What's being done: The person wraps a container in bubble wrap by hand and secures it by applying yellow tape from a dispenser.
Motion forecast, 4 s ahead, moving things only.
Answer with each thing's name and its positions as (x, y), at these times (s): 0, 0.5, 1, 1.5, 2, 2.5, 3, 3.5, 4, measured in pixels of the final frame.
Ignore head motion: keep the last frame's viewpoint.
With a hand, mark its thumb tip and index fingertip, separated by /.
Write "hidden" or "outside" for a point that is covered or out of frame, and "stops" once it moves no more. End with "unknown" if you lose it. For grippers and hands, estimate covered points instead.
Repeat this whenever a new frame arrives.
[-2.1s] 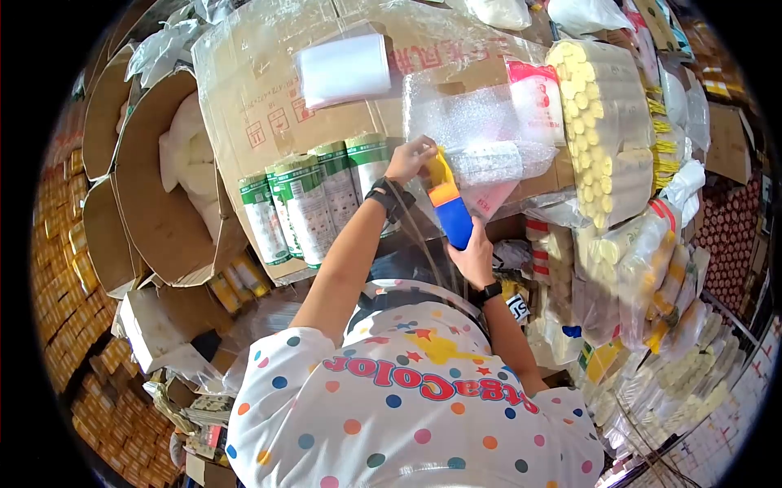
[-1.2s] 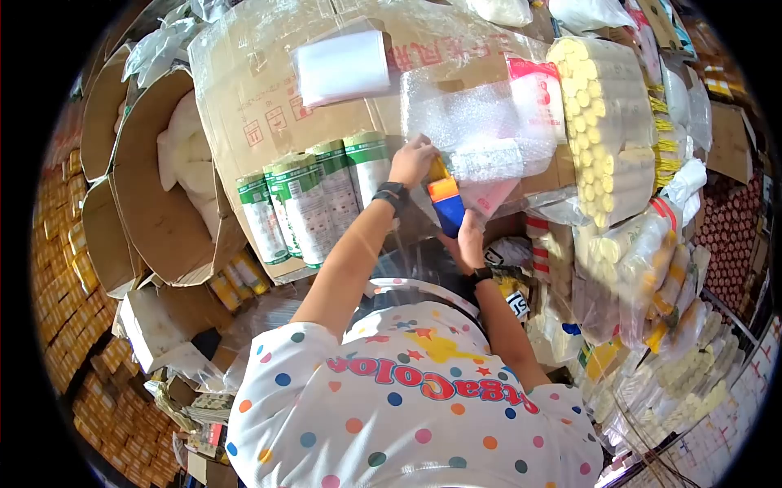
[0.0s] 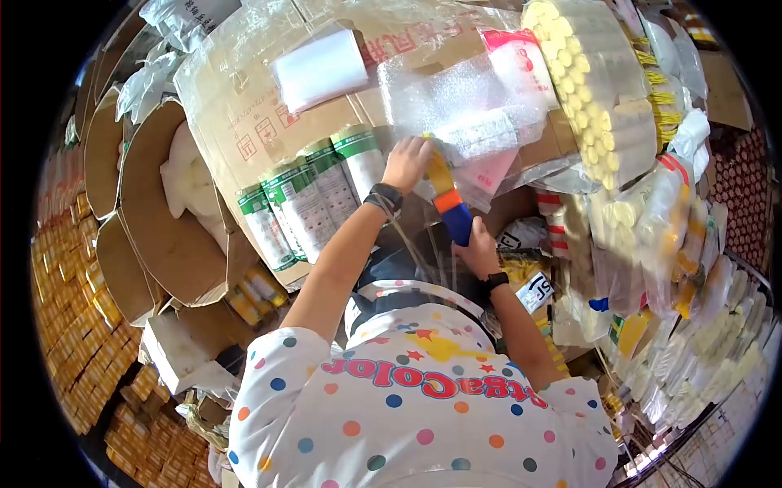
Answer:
bubble-wrapped green and white cylindrical container: (478, 135) (477, 129) (477, 117) (474, 112) (471, 109) (465, 99) (455, 92) hidden hidden
orange and blue tape dispenser with yellow tape: (455, 215) (450, 203) (446, 186) (468, 197) (489, 240) (499, 230) (532, 228) (531, 247) (494, 265)
left hand: (429, 158)/(431, 141) (439, 169)/(424, 141) (433, 142)/(426, 121) (448, 139)/(422, 126) (443, 138)/(423, 113) (439, 142)/(417, 120) (416, 132)/(425, 138) unknown
right hand: (454, 245)/(471, 222) (451, 230)/(468, 212) (448, 214)/(465, 197) (470, 229)/(485, 207) (489, 266)/(503, 249) (503, 254)/(518, 239) (541, 255)/(561, 222) (538, 272)/(558, 235) (516, 287)/(524, 251)

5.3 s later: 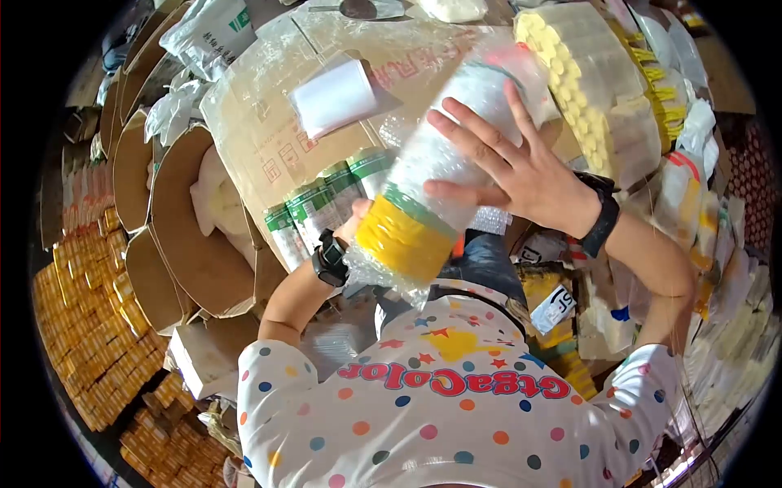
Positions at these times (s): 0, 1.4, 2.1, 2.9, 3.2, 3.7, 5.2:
bubble-wrapped green and white cylindrical container: (440, 177) (514, 219) (526, 227) (528, 223) (531, 224) (553, 225) (491, 182)
orange and blue tape dispenser with yellow tape: (459, 245) (402, 205) (397, 235) (438, 208) (451, 208) (443, 194) (411, 156)
left hand: (388, 185)/(443, 195) (409, 235)/(382, 188) (397, 265)/(369, 224) (428, 228)/(421, 186) (440, 235)/(436, 192) (432, 217)/(428, 179) (431, 206)/(432, 178)
right hand: (487, 163)/(417, 181) (537, 230)/(485, 228) (541, 247)/(489, 241) (541, 237)/(494, 229) (543, 231)/(498, 224) (547, 221)/(502, 214) (547, 148)/(517, 157)

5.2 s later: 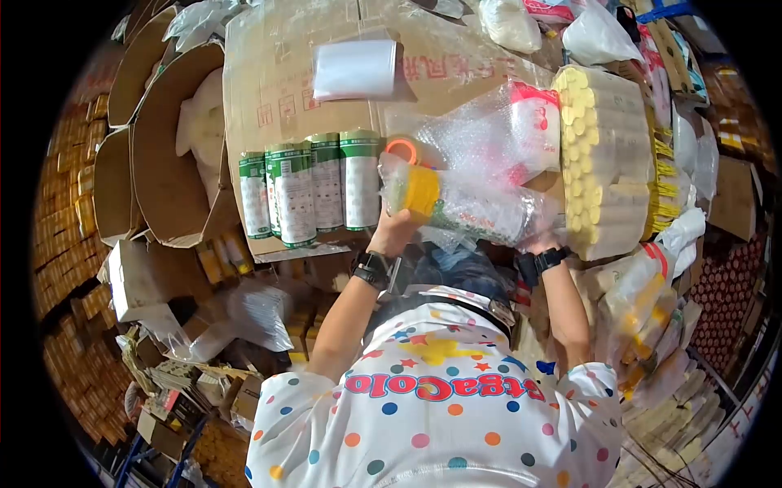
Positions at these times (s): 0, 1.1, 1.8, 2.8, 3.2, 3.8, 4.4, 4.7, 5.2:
bubble-wrapped green and white cylindrical container: (470, 207) (447, 188) (432, 196) (454, 200) (454, 200) (454, 200) (454, 200) (452, 204) (439, 191)
orange and blue tape dispenser with yellow tape: (401, 155) (401, 155) (399, 146) (490, 257) (487, 302) (478, 303) (537, 250) (556, 239) (532, 217)
left hand: (407, 211)/(418, 183) (410, 219)/(398, 190) (443, 200)/(439, 191) (441, 259)/(450, 193) (452, 280)/(455, 269) (441, 272)/(449, 260) (479, 248)/(477, 251) (466, 227)/(461, 202) (473, 177)/(468, 171)
right hand: (537, 198)/(505, 194) (502, 178)/(499, 174) (410, 165)/(403, 150) (501, 283)/(500, 228) (505, 316)/(486, 274) (483, 327)/(509, 291) (556, 262)/(560, 240) (578, 268)/(576, 252) (557, 235)/(557, 218)

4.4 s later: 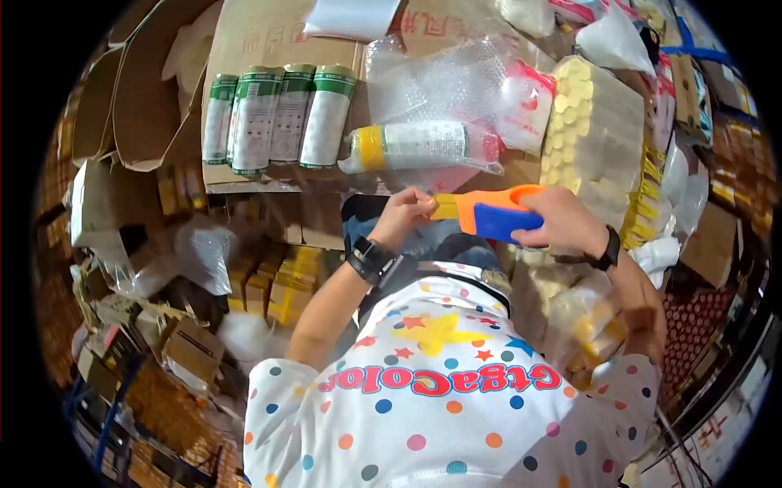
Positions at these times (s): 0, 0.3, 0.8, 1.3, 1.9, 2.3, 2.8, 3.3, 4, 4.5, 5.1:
bubble-wrapped green and white cylindrical container: (415, 145) (412, 145) (403, 135) (385, 131) (385, 131) (392, 133) (396, 137) (395, 140) (390, 131) (400, 126) (406, 126)
orange and blue tape dispenser with yellow tape: (499, 213) (522, 206) (500, 175) (450, 136) (447, 111) (447, 110) (452, 86) (443, 99) (455, 136) (467, 136) (470, 126)
left hand: (433, 205)/(431, 207) (424, 181)/(424, 152) (445, 134)/(441, 127) (445, 134)/(437, 127) (431, 129)/(436, 122) (436, 136)/(433, 115) (444, 149)/(438, 123) (439, 146)/(434, 130) (400, 167)/(402, 146) (420, 121)/(381, 139) (410, 128)/(379, 133)
right hand: (518, 232)/(527, 210) (542, 245)/(543, 227) (524, 202)/(528, 183) (480, 144)/(476, 132) (470, 112)/(467, 102) (469, 110)/(465, 101) (474, 78)/(470, 68) (456, 94)/(448, 85) (475, 146)/(473, 130) (477, 141)/(475, 127) (476, 126)/(477, 114)

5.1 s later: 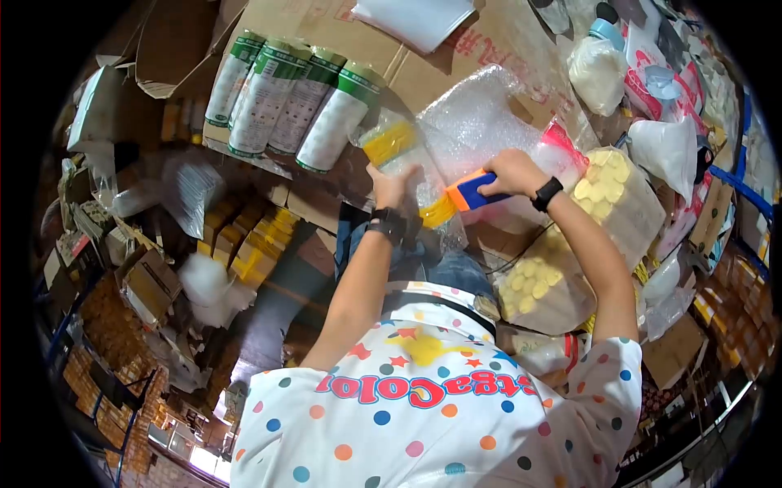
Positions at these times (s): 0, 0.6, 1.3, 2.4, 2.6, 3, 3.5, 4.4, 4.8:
bubble-wrapped green and white cylindrical container: (412, 173) (337, 219) (246, 365) (326, 259) (306, 239) (318, 232) (255, 260) (276, 257) (311, 266)
orange and blue tape dispenser with yellow tape: (479, 189) (497, 273) (483, 271) (450, 254) (449, 265) (440, 280) (463, 272) (429, 307) (415, 255)
left hand: (418, 166)/(386, 155) (293, 183)/(334, 154) (246, 354)/(255, 351) (280, 263)/(333, 217) (264, 226)/(332, 192) (251, 199)/(324, 182) (271, 224)/(298, 213) (260, 237)/(307, 221) (265, 228)/(321, 205)
right hand: (484, 191)/(492, 176) (502, 304)/(537, 272) (466, 347)/(476, 299) (447, 278)/(472, 258) (456, 295)/(484, 279) (445, 326)/(486, 304) (464, 311)/(494, 288) (424, 362)/(462, 347) (411, 284)/(439, 276)

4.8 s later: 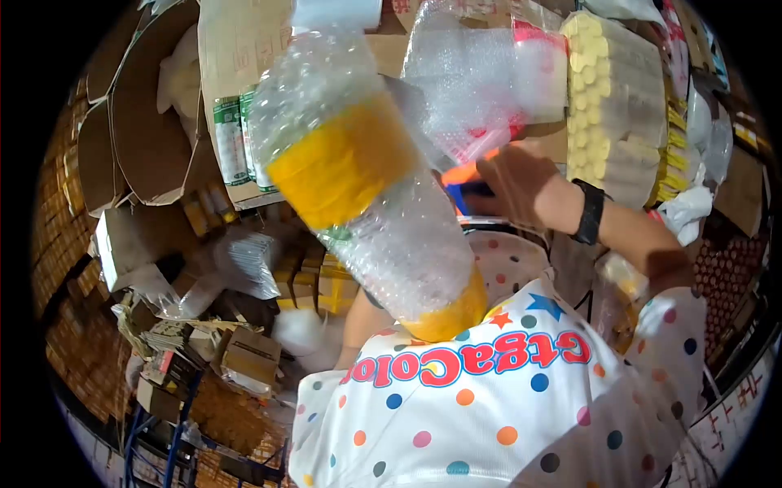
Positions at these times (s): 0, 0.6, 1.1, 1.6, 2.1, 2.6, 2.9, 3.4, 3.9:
bubble-wrapped green and white cylindrical container: (379, 207) (312, 151) (362, 134) (421, 143) (444, 128) (464, 122) (459, 125) (445, 133) (427, 132)
orange and blue tape dispenser with yellow tape: (472, 183) (440, 65) stops
left hand: (322, 194)/(361, 152) (260, 179)/(300, 135) (313, 133)/(293, 90) (368, 97)/(383, 95) (380, 107)/(395, 106) (421, 146)/(403, 105) (456, 160)/(438, 98) (423, 139)/(427, 132) (423, 121)/(416, 114)
right hand: (479, 192)/(499, 172) (413, 85)/(416, 62) (418, 208)/(407, 111) (460, 186)/(464, 131) (484, 151)/(467, 115) (422, 137)/(412, 121) (513, 151)/(515, 83) (467, 127)/(467, 124) (444, 145)/(434, 139)

